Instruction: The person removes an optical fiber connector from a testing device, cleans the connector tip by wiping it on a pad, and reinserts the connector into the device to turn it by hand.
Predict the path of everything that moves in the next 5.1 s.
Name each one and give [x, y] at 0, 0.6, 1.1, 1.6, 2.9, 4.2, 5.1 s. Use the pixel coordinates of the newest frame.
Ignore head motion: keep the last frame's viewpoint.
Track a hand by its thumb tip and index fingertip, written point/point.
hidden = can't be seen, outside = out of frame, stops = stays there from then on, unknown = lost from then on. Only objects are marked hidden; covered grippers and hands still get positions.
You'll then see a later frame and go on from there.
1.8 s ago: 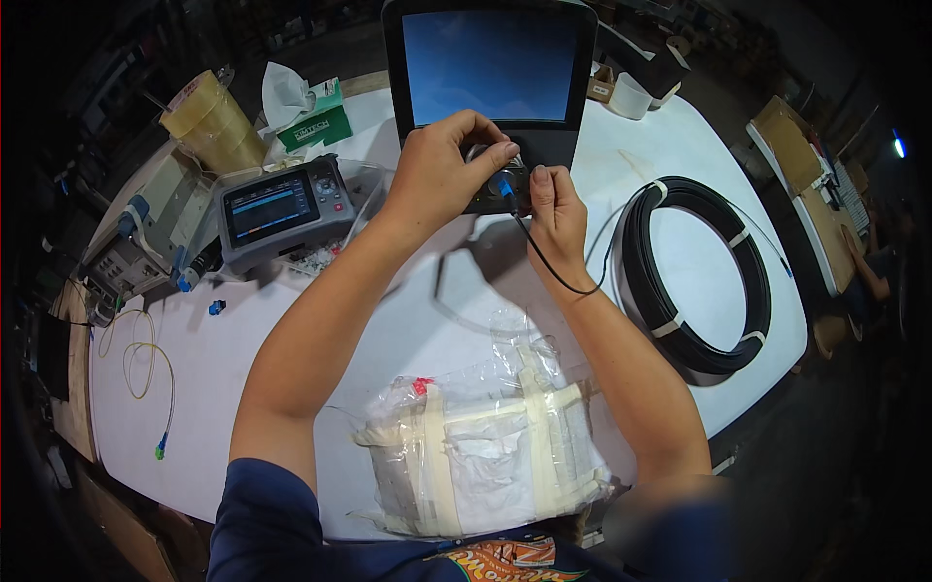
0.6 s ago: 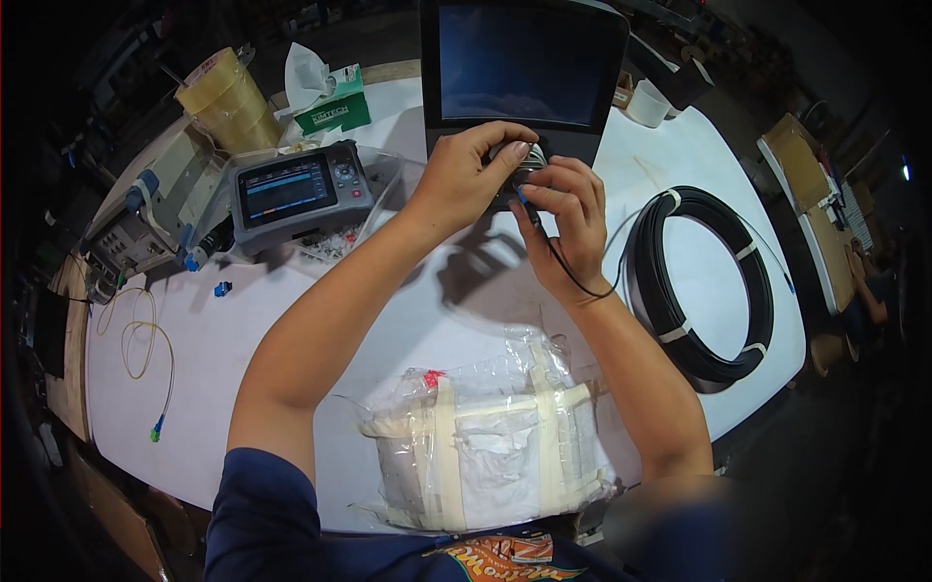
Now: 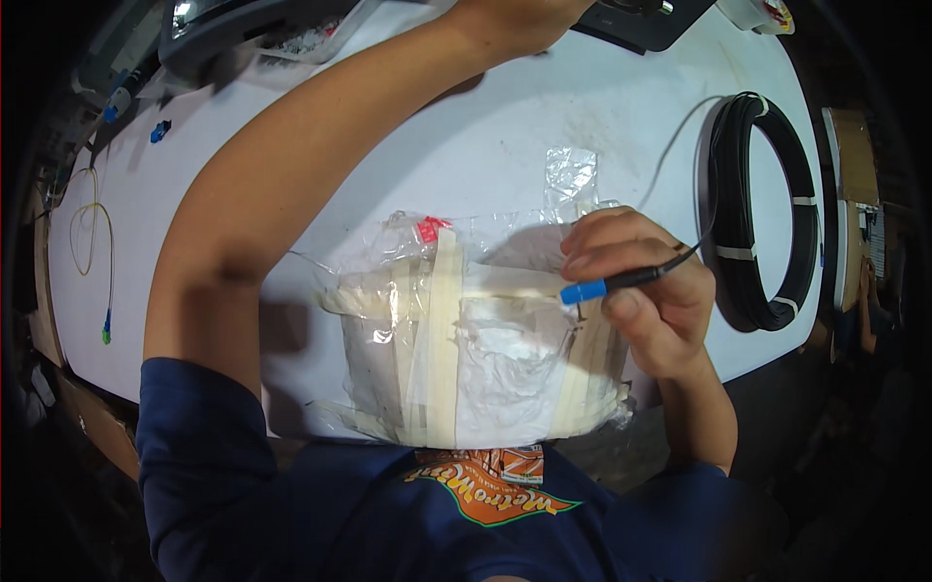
blue fiber connector on black cable: [590, 291] [539, 366] [538, 356] [565, 384] [559, 373] [553, 387] [551, 381]
right hand: [591, 307]/[580, 266] [531, 387]/[530, 353] [526, 369]/[532, 345] [563, 412]/[555, 368] [558, 404]/[547, 359] [543, 399]/[537, 367] [540, 396]/[534, 367]

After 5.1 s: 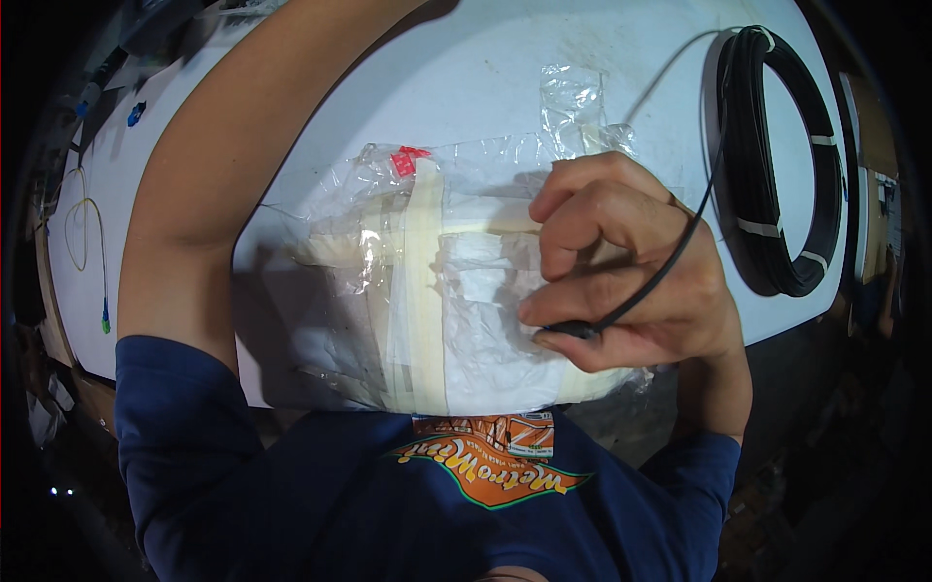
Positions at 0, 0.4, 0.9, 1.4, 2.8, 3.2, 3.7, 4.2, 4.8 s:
blue fiber connector on black cable: [561, 329] [587, 327] [578, 322] [578, 328] [607, 316] [588, 312] [587, 300] [572, 122] outside
right hand: [547, 346]/[538, 310] [571, 347]/[556, 310] [576, 355]/[564, 309] [580, 358]/[563, 315] [587, 349]/[581, 297] [582, 346]/[573, 295] [566, 323]/[561, 278] [558, 156]/[553, 122] outside

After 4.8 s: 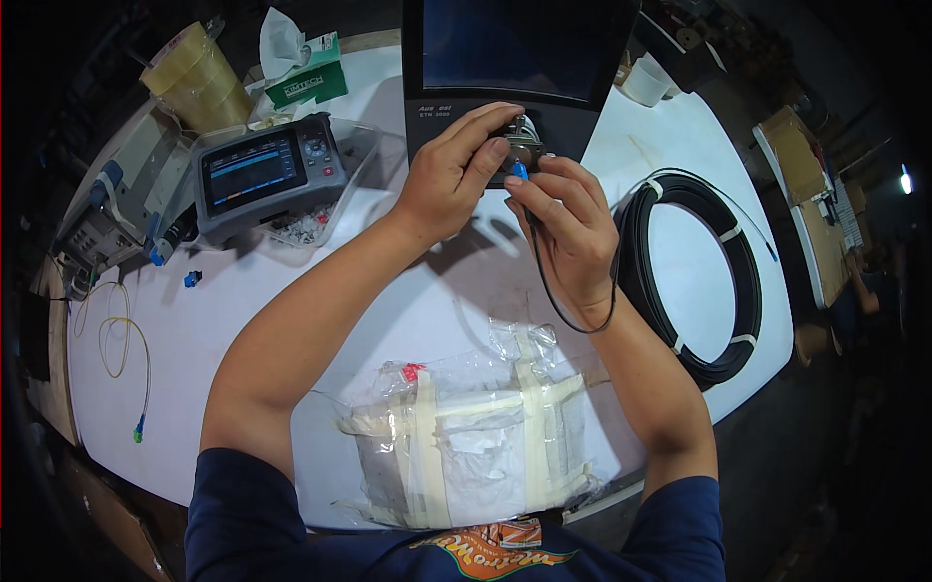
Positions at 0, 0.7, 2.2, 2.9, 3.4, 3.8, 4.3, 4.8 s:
left hand: [504, 140]/[517, 110] [496, 138]/[510, 110] [558, 566]/[521, 572] [633, 539]/[595, 544] [612, 571]/[570, 571] outside [558, 300]/[531, 260] [461, 145]/[486, 187]
right hand: [513, 203]/[508, 181] [512, 182]/[513, 160] [503, 194]/[533, 132] [506, 193]/[535, 131] [503, 195]/[531, 132] [496, 196]/[522, 130] [501, 191]/[532, 128] [508, 185]/[553, 124]

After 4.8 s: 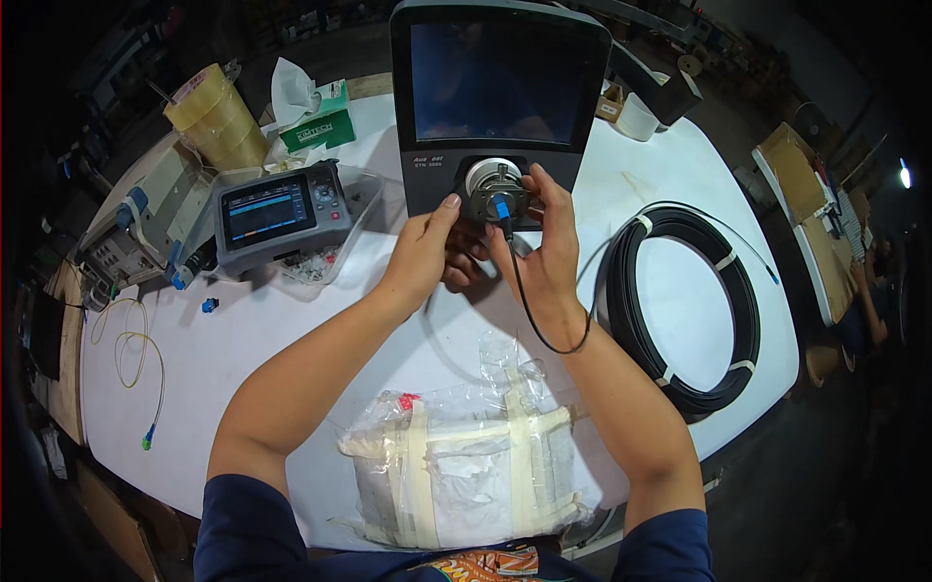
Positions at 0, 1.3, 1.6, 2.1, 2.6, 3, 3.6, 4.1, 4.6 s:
left hand: [451, 190]/[478, 229] [460, 163]/[516, 196] [462, 166]/[516, 196] [461, 163]/[520, 206] [469, 156]/[517, 199] [463, 159]/[514, 200] [461, 163]/[511, 201] [461, 167]/[511, 205] [461, 159]/[515, 206]
right hand: [498, 227]/[535, 166] [487, 213]/[513, 165] [491, 214]/[513, 165] [485, 218]/[522, 175] [492, 217]/[523, 176] [488, 217]/[519, 172] [485, 220]/[520, 170] [486, 223]/[524, 171] [484, 223]/[528, 170]

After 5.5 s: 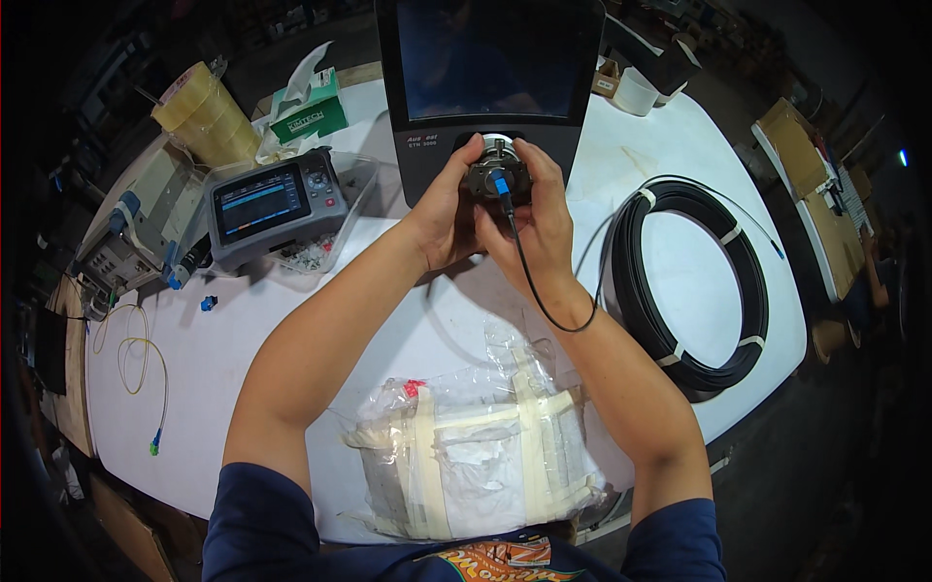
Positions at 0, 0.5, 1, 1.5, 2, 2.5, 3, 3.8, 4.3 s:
left hand: [476, 131]/[520, 172] [460, 155]/[479, 187] [494, 151]/[490, 138] [501, 142]/[493, 136] [510, 144]/[492, 142] [504, 144]/[497, 136] [511, 147]/[498, 138] [495, 146]/[501, 139] [496, 142]/[494, 138]
right hand: [487, 206]/[522, 142] [506, 202]/[527, 157] [536, 174]/[524, 179] [536, 167]/[520, 191] [536, 165]/[523, 182] [537, 166]/[524, 183] [540, 172]/[528, 177] stops

